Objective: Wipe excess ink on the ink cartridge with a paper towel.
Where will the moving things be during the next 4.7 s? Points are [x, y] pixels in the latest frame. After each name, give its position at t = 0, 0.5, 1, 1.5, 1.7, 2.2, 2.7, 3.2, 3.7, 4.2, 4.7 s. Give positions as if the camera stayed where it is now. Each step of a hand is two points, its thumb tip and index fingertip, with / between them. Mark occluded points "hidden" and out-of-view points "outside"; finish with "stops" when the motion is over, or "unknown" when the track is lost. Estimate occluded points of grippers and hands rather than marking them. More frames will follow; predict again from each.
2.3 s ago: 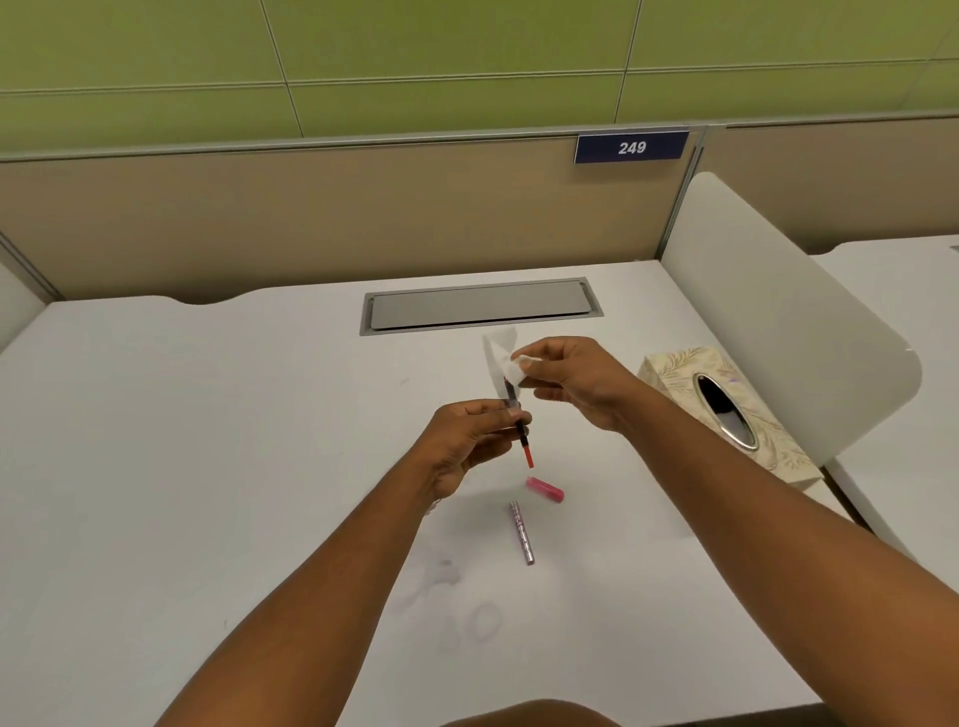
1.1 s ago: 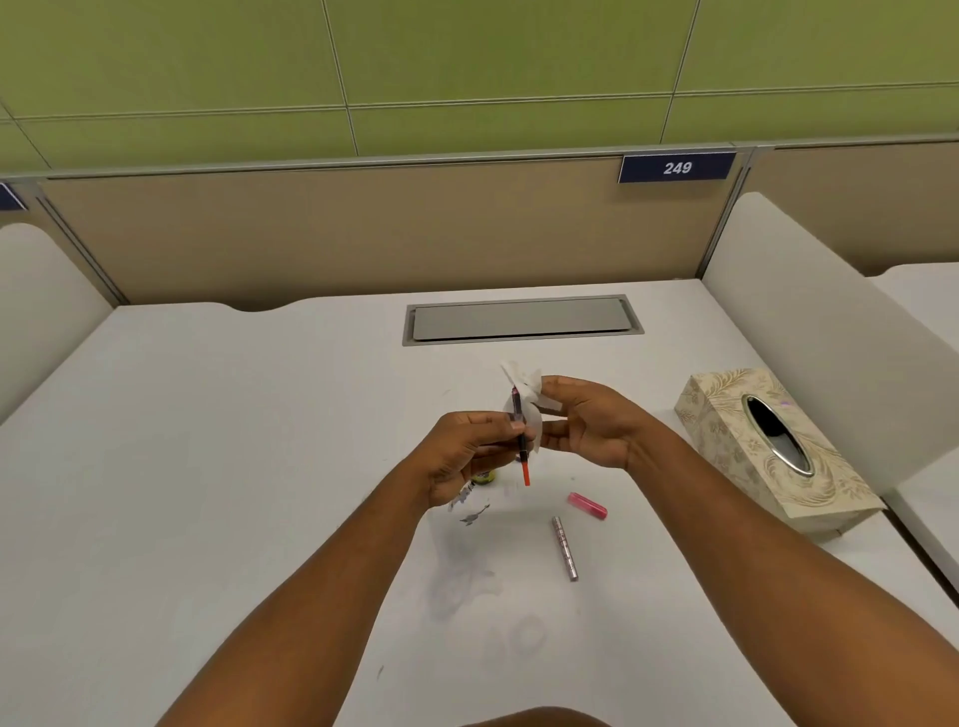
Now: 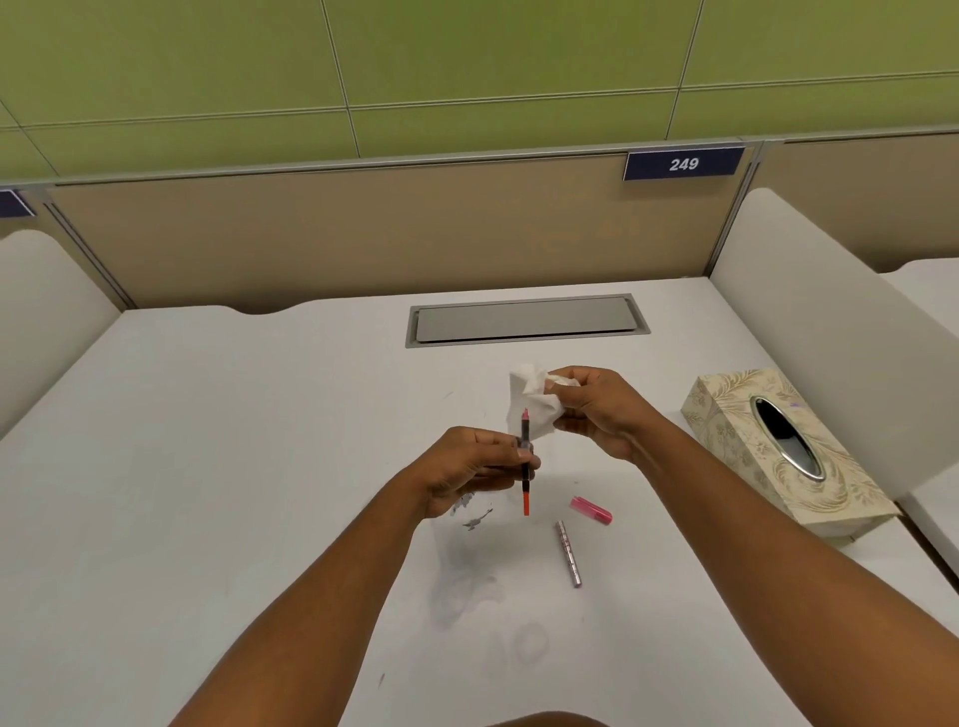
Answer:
white paper towel: [533, 396] [521, 399] [508, 406] [519, 405] [528, 402] [517, 407] [521, 408] [518, 420] [533, 420] [529, 440] [514, 430]
ink cartridge with nib and orange end: [526, 462] [516, 444] [516, 455] [515, 459] [512, 453] [513, 459] [513, 451] [511, 459] [525, 481] stops
left hand: [527, 452]/[533, 453] [516, 431]/[529, 440] [517, 439]/[526, 445] [517, 452]/[528, 453] [515, 448]/[528, 451] [516, 451]/[529, 454] [513, 442]/[527, 440] [512, 446]/[530, 449] [525, 468]/[538, 467] [529, 469]/[541, 471] [527, 462]/[542, 463]
right hand: [545, 394]/[538, 389] [548, 397]/[520, 397] [515, 408]/[507, 405] [524, 404]/[518, 402] [535, 397]/[523, 395] [527, 405]/[512, 399] [529, 405]/[517, 389] [516, 412]/[502, 401] [531, 399]/[522, 398] [518, 413]/[512, 428] [519, 425]/[503, 426]

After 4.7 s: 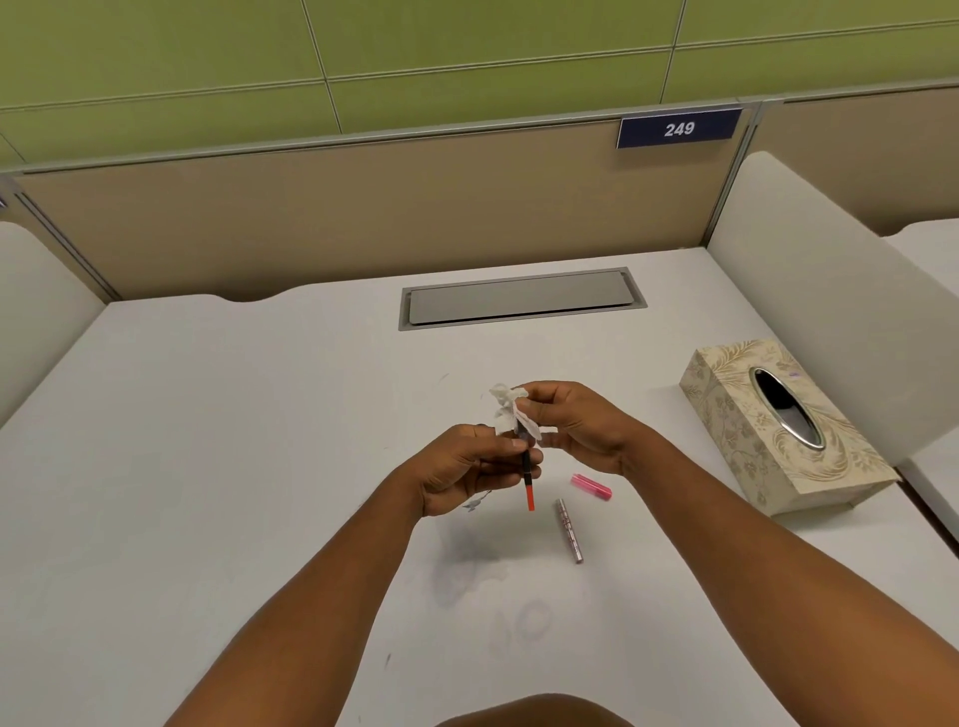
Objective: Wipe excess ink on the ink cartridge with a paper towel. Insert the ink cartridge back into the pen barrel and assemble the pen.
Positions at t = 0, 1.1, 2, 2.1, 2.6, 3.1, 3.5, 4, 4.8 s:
white paper towel: [511, 411] [528, 407] [534, 411] [537, 412] [548, 372] [498, 371] [485, 382] [466, 400] [410, 415]
ink cartridge with nib and orange end: [526, 463] [522, 453] [532, 469] [536, 472] [521, 435] [508, 418] [502, 423] [495, 430] [451, 426]
left hand: [525, 443]/[540, 443] [524, 443]/[535, 445] [535, 456]/[549, 460] [537, 459]/[551, 462] [520, 431]/[533, 427] [504, 407]/[521, 402] [499, 413]/[515, 410] [493, 423]/[508, 419] [444, 423]/[456, 412]
right hand: [515, 405]/[500, 407] [535, 407]/[520, 409] [531, 415]/[512, 410] [532, 414]/[515, 412] [548, 373]/[530, 363] [503, 381]/[485, 379] [496, 388]/[479, 386] [523, 407]/[508, 415] [573, 522]/[579, 531]

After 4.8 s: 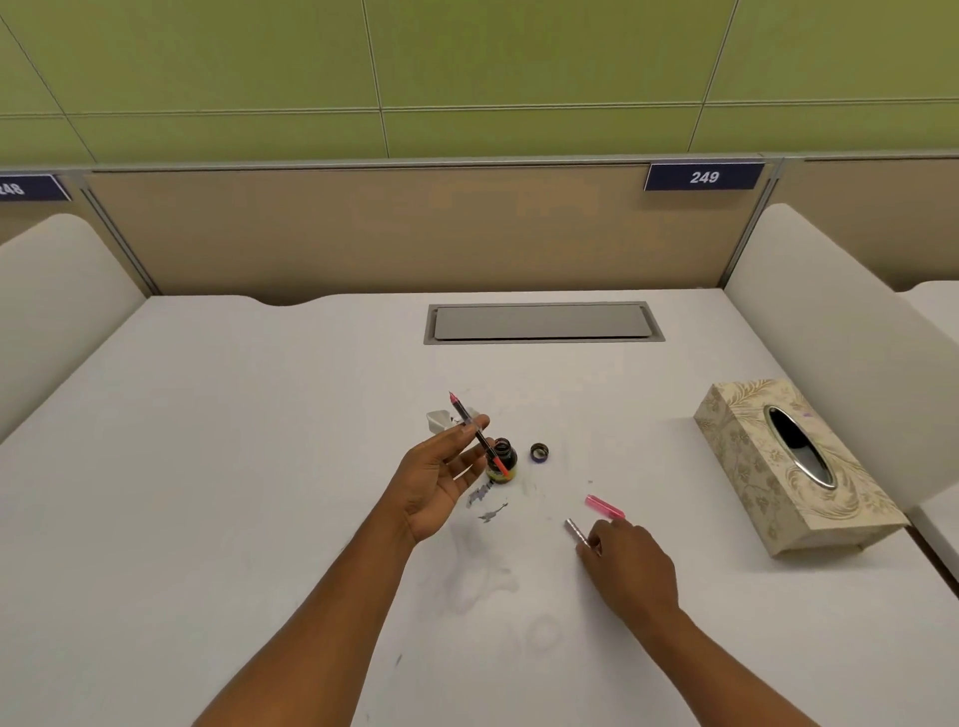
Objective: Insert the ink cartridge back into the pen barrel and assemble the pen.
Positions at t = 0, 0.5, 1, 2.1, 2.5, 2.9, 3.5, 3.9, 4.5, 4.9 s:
white paper towel: [442, 421] [437, 426] [448, 425] [485, 422] [490, 420] [491, 417] [488, 414] [492, 410] [504, 410] [505, 410]
ink cartridge with nib and orange end: [479, 435] [475, 433] [487, 433] [515, 425] [522, 420] [524, 416] [523, 414] [525, 411] [540, 414] [541, 414]
silver-pink pen barrel: [580, 535] [532, 483] [533, 481] [548, 447] [560, 442] [566, 440] [556, 439] [559, 438] [574, 442] [574, 440]
left hand: [474, 431]/[485, 422] [470, 430]/[479, 420] [487, 429]/[496, 422] [516, 426]/[529, 427] [522, 422]/[533, 422] [527, 418]/[536, 418] [533, 415]/[530, 418] [530, 416]/[537, 416] [541, 412]/[548, 413] [544, 411]/[546, 413]
right hand: [587, 540]/[592, 550] [535, 496]/[543, 501] [536, 494]/[542, 498] [564, 465]/[561, 471] [574, 454]/[586, 447] [586, 441]/[576, 463] [569, 454]/[568, 463] [580, 444]/[570, 466] [573, 455]/[579, 453] [580, 447]/[574, 451]

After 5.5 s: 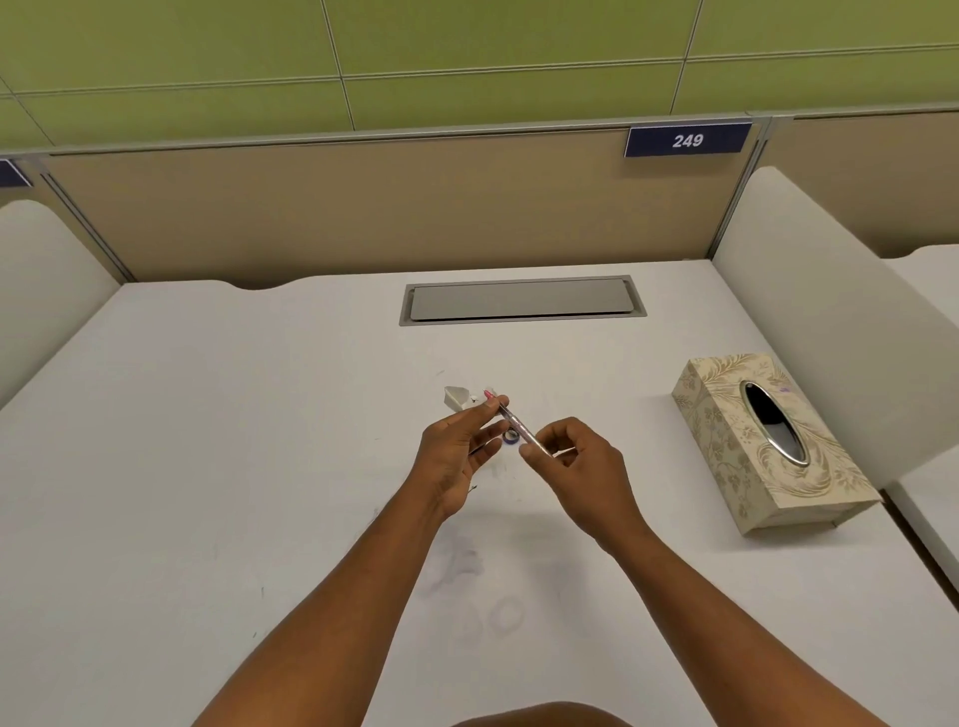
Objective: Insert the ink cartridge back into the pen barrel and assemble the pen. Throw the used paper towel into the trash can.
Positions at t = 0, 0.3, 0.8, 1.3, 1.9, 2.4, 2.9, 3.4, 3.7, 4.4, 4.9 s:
white paper towel: [460, 399] [462, 398] [453, 400] [453, 401] [463, 399] [470, 429] [470, 439] [467, 435] [466, 435] [464, 452] [453, 442]
ink cartridge with nib and orange end: [498, 402] [498, 401] [491, 404] [491, 404] [500, 405] [535, 453] [538, 482] [544, 480] [543, 481] hidden hidden
silver-pink pen barrel: [524, 430] [521, 428] [511, 432] [510, 431] [519, 434] [546, 481] [549, 506] [550, 506] [551, 508] [529, 533] [529, 533]
left hand: [498, 400]/[504, 402] [501, 400]/[508, 403] [494, 406]/[498, 409] [497, 407]/[498, 410] [503, 409]/[506, 412] [504, 442]/[510, 441] [499, 458]/[509, 453] [495, 452]/[505, 447] [494, 453]/[504, 450] [483, 479]/[492, 478] [453, 482]/[464, 477]
right hand: [525, 442]/[536, 445] [539, 435]/[527, 454] [525, 438]/[522, 450] [524, 441]/[520, 462] [533, 444]/[521, 459] [554, 494]/[551, 506] [555, 523]/[558, 530] [549, 517]/[558, 524] [548, 515]/[559, 523] [485, 447]/[479, 465] [468, 442]/[466, 453]

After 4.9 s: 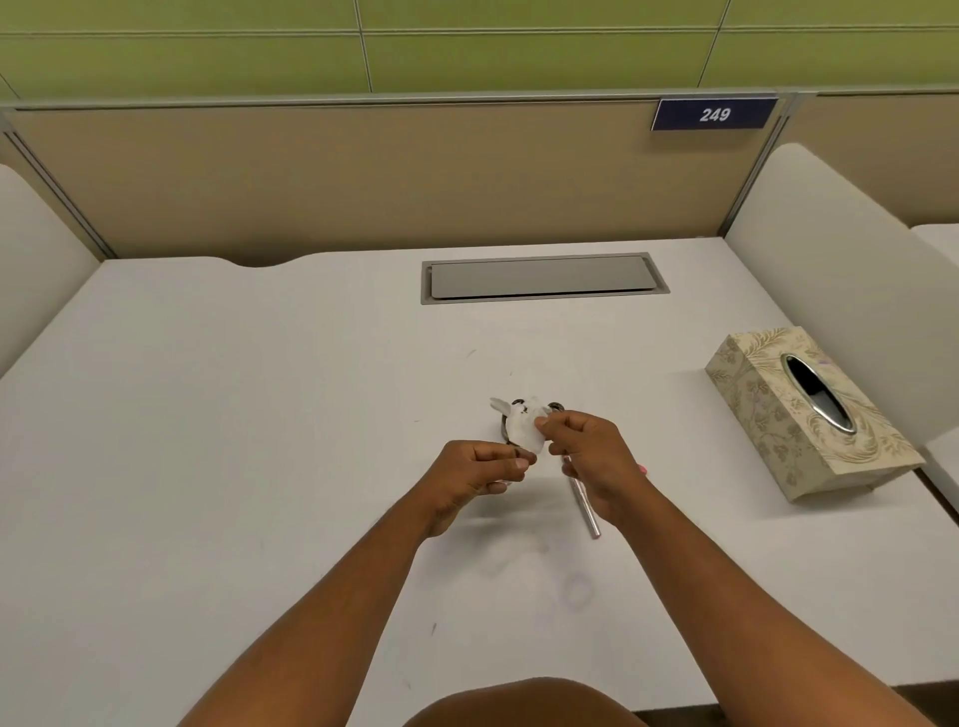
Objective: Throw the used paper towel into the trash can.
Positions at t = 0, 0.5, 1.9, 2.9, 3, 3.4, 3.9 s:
white paper towel: [523, 421] [546, 405] [590, 414] [417, 459] [358, 488] [75, 711] outside
ink cartridge with nib and orange end: hidden [548, 468] [582, 459] [584, 455] [584, 455] [584, 455] hidden
silver-pink pen barrel: [586, 507] [586, 507] [596, 502] [564, 547] [559, 554] [540, 582] hidden
left hand: [525, 461]/[531, 456] [553, 493]/[555, 497] [599, 492]/[575, 503] [420, 500]/[421, 497] [346, 524]/[347, 518] outside outside
right hand: [538, 420]/[538, 431] [560, 399]/[559, 412] [608, 407]/[604, 421] [436, 442]/[437, 458] [370, 469]/[376, 486] [99, 670]/[120, 684] outside

